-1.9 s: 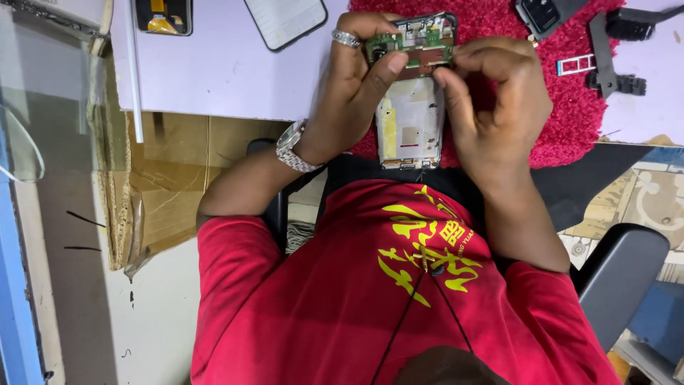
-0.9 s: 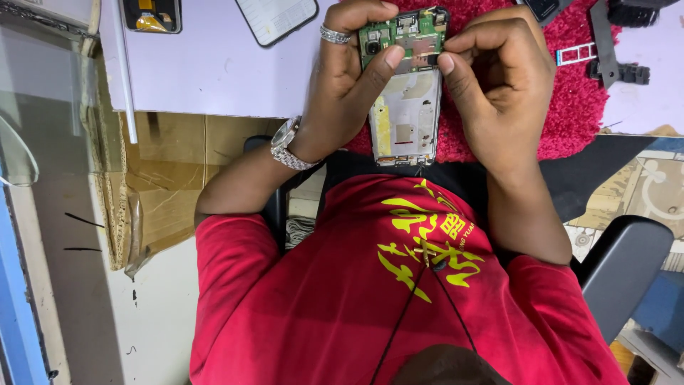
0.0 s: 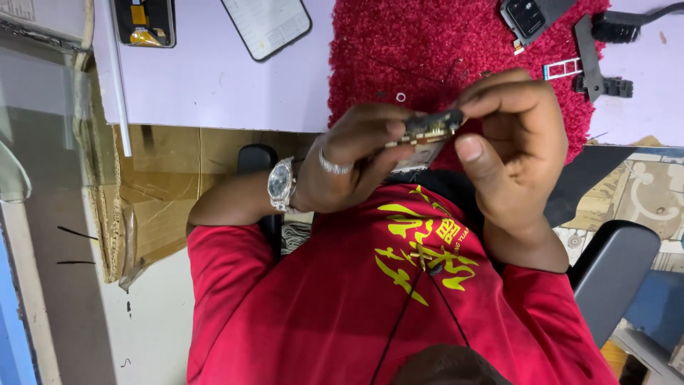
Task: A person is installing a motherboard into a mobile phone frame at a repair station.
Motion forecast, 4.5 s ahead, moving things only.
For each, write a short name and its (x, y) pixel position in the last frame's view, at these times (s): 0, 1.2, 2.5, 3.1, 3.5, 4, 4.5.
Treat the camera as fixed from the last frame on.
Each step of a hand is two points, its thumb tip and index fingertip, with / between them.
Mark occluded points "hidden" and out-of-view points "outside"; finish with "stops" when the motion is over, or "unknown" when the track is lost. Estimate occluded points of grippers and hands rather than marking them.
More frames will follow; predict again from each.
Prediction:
green phone motherboard: (423, 136) (423, 149) (428, 148) (420, 154) (420, 153) (434, 149) (420, 139)
open silver and black phone frame: (420, 150) (422, 160) (426, 160) (416, 167) (413, 169) (426, 165) (419, 160)
left hand: (404, 151)/(398, 129) (405, 168)/(398, 151) (405, 167)/(404, 157) (405, 185)/(404, 155) (415, 193)/(400, 157) (405, 172)/(412, 163) (403, 158)/(403, 133)
right hand: (464, 134)/(477, 109) (456, 137)/(479, 127) (458, 134)/(480, 132) (448, 129)/(443, 122) (456, 130)/(448, 112) (464, 127)/(461, 119) (466, 117)/(459, 106)

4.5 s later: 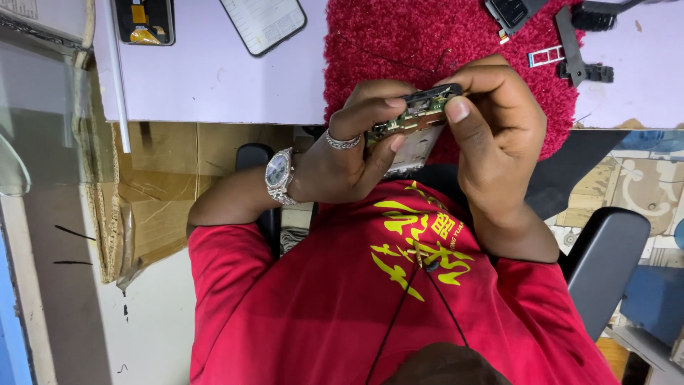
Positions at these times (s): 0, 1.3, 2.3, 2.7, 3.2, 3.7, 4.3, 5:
green phone motherboard: (413, 119) (400, 109) (402, 84) (393, 72) (401, 88) (399, 73) (404, 77) (415, 60)
open silver and black phone frame: (413, 139) (399, 135) (396, 120) (390, 114) (393, 122) (389, 113) (393, 116) (398, 102)
left hand: (398, 140)/(397, 110) (381, 118)/(375, 86) (385, 84)/(385, 55) (379, 72)/(376, 41) (390, 89)/(390, 59) (385, 71)/(386, 43) (397, 84)/(388, 34) (402, 90)/(389, 37)
right hand: (455, 95)/(448, 87) (430, 104)/(436, 75) (428, 73)/(436, 65) (436, 62)/(426, 40) (438, 67)/(436, 68) (431, 71)/(425, 47) (430, 75)/(435, 59) (443, 65)/(450, 42)

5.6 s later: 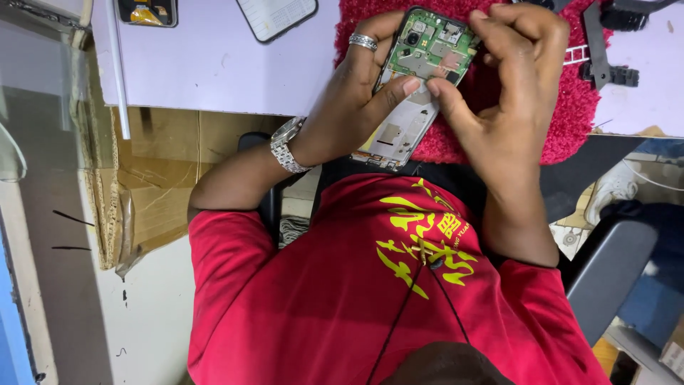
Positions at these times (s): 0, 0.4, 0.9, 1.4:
left hand: (416, 82)/(406, 18) (414, 78)/(406, 18) (412, 75)/(402, 16) (410, 71)/(396, 2)
right hand: (433, 71)/(478, 17) (435, 71)/(467, 27) (433, 70)/(467, 33) (433, 75)/(472, 33)

